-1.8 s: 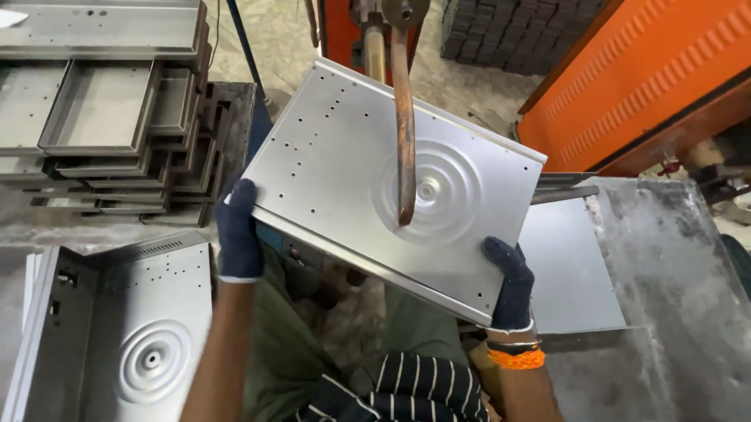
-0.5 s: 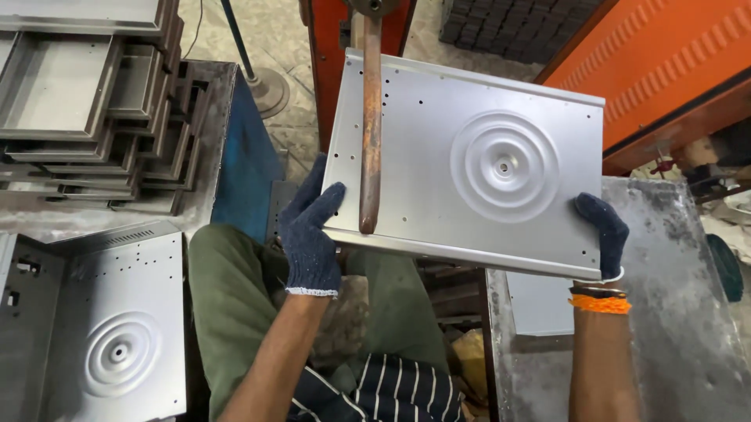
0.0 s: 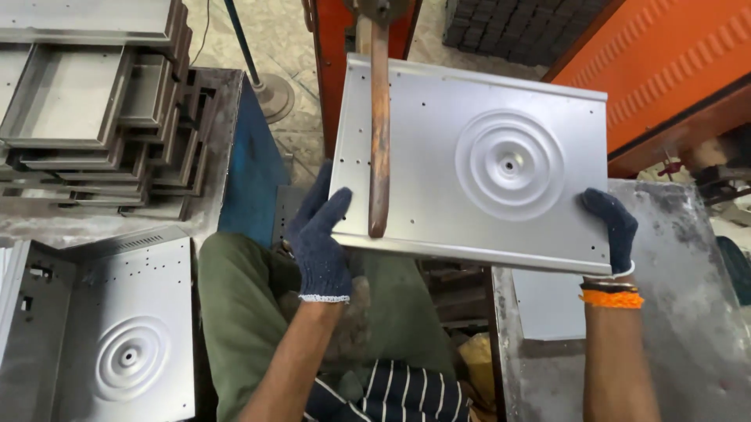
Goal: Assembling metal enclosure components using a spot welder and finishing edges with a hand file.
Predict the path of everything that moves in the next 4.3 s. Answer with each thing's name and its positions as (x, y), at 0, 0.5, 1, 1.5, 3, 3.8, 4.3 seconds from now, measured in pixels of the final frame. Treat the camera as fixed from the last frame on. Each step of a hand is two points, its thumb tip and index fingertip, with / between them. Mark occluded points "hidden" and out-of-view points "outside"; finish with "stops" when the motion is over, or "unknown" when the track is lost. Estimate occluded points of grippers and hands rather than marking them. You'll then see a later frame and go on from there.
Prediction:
sheet metal enclosure with vented sides: (473, 162) (489, 164) (492, 163) (439, 155) (323, 156) (304, 153) (285, 148)
left hand: (341, 199)/(331, 167) (404, 257)/(349, 179) (400, 257)/(355, 183) (349, 255)/(321, 193) (238, 250)/(207, 200) (212, 246)/(182, 201) (188, 240)/(161, 202)
right hand: (600, 206)/(591, 197) (613, 201)/(606, 192) (609, 201)/(603, 190) (562, 191)/(558, 179) (459, 173)/(445, 164) (431, 174)/(411, 153) (413, 178)/(399, 150)

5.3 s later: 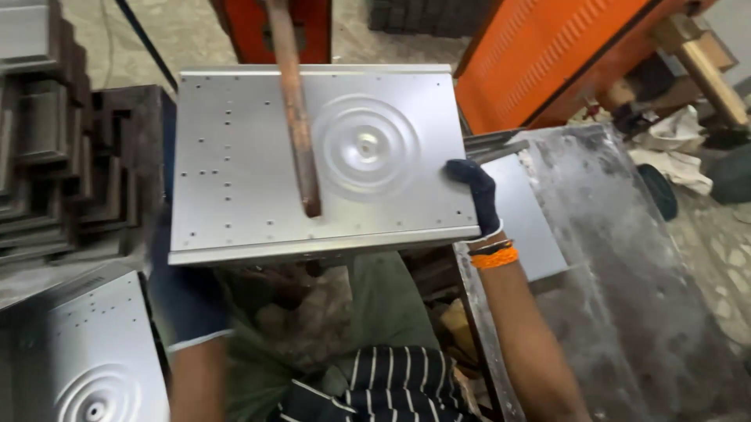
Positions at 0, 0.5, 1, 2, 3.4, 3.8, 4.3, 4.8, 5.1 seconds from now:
sheet metal enclosure with vented sides: (319, 162) (361, 165) (370, 191) (367, 197) (380, 205) stops
flat hand file with dark handle: (495, 154) (485, 171) (476, 187) (514, 186) (498, 153) stops
left hand: (163, 243)/(173, 212) (264, 199)/(258, 204) (278, 196)/(264, 189) (280, 197)/(272, 190) (276, 155)/(289, 156) (281, 153)/(293, 149) (279, 154)/(292, 152) (285, 149)/(297, 161) (287, 150)/(301, 158)
right hand: (461, 173)/(450, 169) (408, 209)/(392, 201) (408, 201)/(393, 193) (456, 174)/(451, 168) (331, 175)/(375, 199) (351, 185)/(344, 176) (346, 187)/(349, 182) (353, 184)/(350, 175) (349, 182)/(360, 184)

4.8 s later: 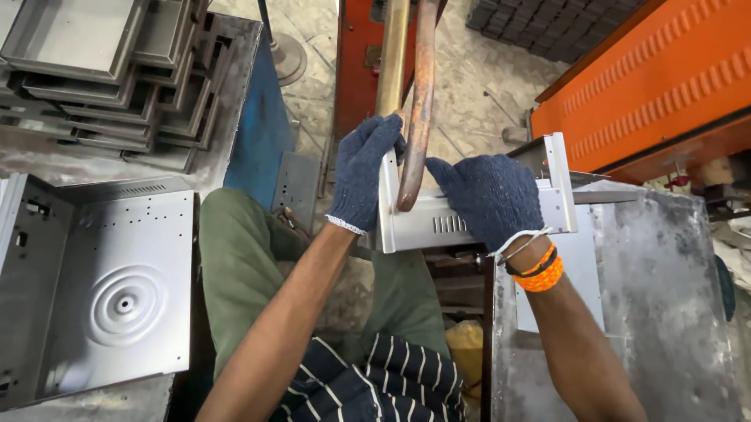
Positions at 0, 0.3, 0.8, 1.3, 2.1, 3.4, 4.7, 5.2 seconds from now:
sheet metal enclosure with vented sides: (472, 211) (472, 212) (473, 196) (472, 175) (478, 191) (435, 272) (385, 276) (327, 178)
left hand: (394, 124)/(401, 140) (396, 126)/(405, 138) (398, 107)/(403, 125) (395, 83)/(400, 101) (394, 107)/(400, 121) (338, 181)/(346, 209) (346, 214)/(324, 262) (400, 162)/(368, 164)
right hand: (445, 180)/(442, 170) (442, 177)/(450, 182) (438, 158)/(459, 177) (436, 131)/(466, 164) (446, 161)/(441, 155) (391, 242)/(420, 262) (495, 257)/(474, 248) (446, 158)/(434, 162)

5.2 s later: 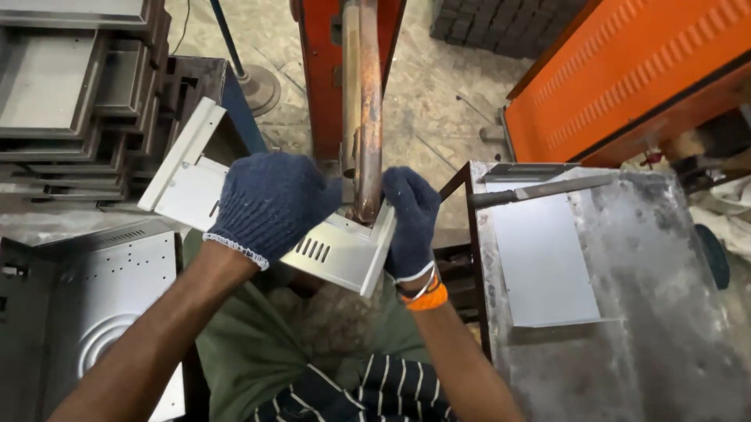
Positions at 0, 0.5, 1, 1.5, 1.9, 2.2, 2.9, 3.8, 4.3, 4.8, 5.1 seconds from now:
sheet metal enclosure with vented sides: (276, 217) (277, 196) (284, 198) (294, 198) (292, 199) (288, 202) (294, 171) (279, 182) (281, 187) (301, 254) (356, 324)
left hand: (342, 192)/(313, 198) (335, 168)/(308, 188) (338, 165)/(307, 191) (338, 167)/(304, 193) (338, 168)/(307, 190) (343, 170)/(313, 194) (349, 134)/(315, 154) (347, 138)/(318, 155) (341, 151)/(317, 170) (357, 202)/(331, 221) (377, 244)/(356, 292)
right hand: (395, 179)/(385, 184) (364, 172)/(368, 164) (383, 163)/(374, 163) (380, 174)/(384, 156) (381, 175)/(382, 157) (386, 170)/(381, 166) (380, 141)/(383, 126) (393, 150)/(393, 137) (391, 164)/(392, 146) (438, 164)/(402, 174) (448, 187)/(428, 225)

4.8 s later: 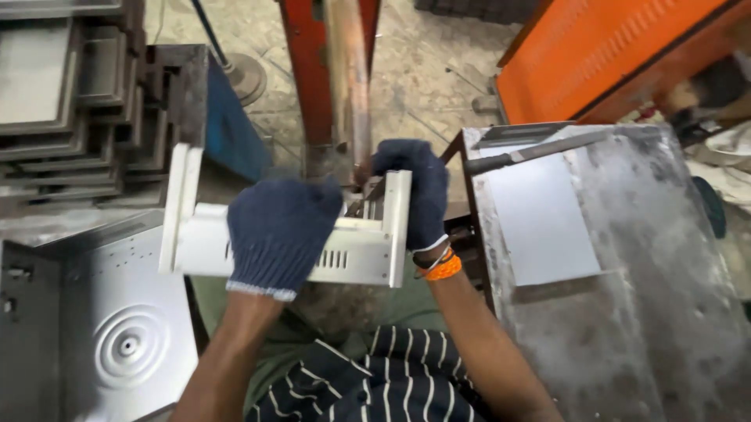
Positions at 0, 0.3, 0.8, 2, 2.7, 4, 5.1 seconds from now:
sheet metal enclosure with vented sides: (287, 240) (354, 310) (520, 363) (730, 306) (734, 310) (689, 400) (689, 400)
flat hand file with dark handle: (537, 151) (537, 151) (537, 151) (537, 151) (537, 151) (362, 200) (366, 219)
left hand: (341, 188)/(318, 209) (363, 227)/(346, 276) (526, 320)/(505, 321) (562, 299)/(562, 276) (529, 299)/(528, 292) (346, 106)/(369, 103) (346, 104)/(368, 103)
right hand: (420, 147)/(385, 159) (432, 170)/(415, 208) (585, 187)/(562, 211) (651, 281)/(673, 280) (621, 266)/(639, 257) (377, 310)/(372, 261) (375, 278)/(359, 284)

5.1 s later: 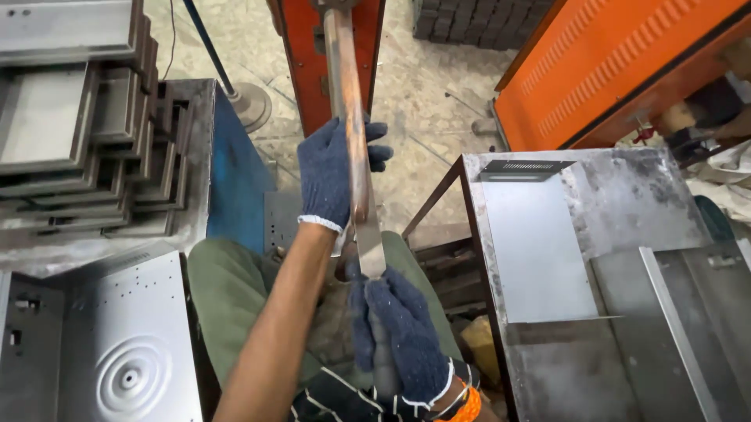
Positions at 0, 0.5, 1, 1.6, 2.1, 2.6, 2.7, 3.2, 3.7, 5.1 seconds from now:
flat hand file with dark handle: (367, 234) (367, 263) (353, 282) (347, 248) (347, 244) (356, 242) (358, 270) (362, 266) (357, 280) (358, 261)
left hand: (346, 124)/(366, 123) (344, 145)/(367, 145) (339, 182)/(362, 180) (333, 144)/(354, 150) (332, 141)/(352, 142) (333, 136)/(356, 137) (336, 166)/(361, 167) (336, 161)/(361, 162) (336, 183)/(359, 181) (335, 149)/(354, 149)
right hand: (372, 290)/(357, 295) (377, 289)/(358, 285) (362, 292)/(345, 315) (357, 286)/(336, 304) (356, 284)/(338, 309) (362, 281)/(344, 308) (365, 315)/(349, 346) (371, 308)/(356, 334) (369, 325)/(351, 355) (362, 291)/(342, 305)

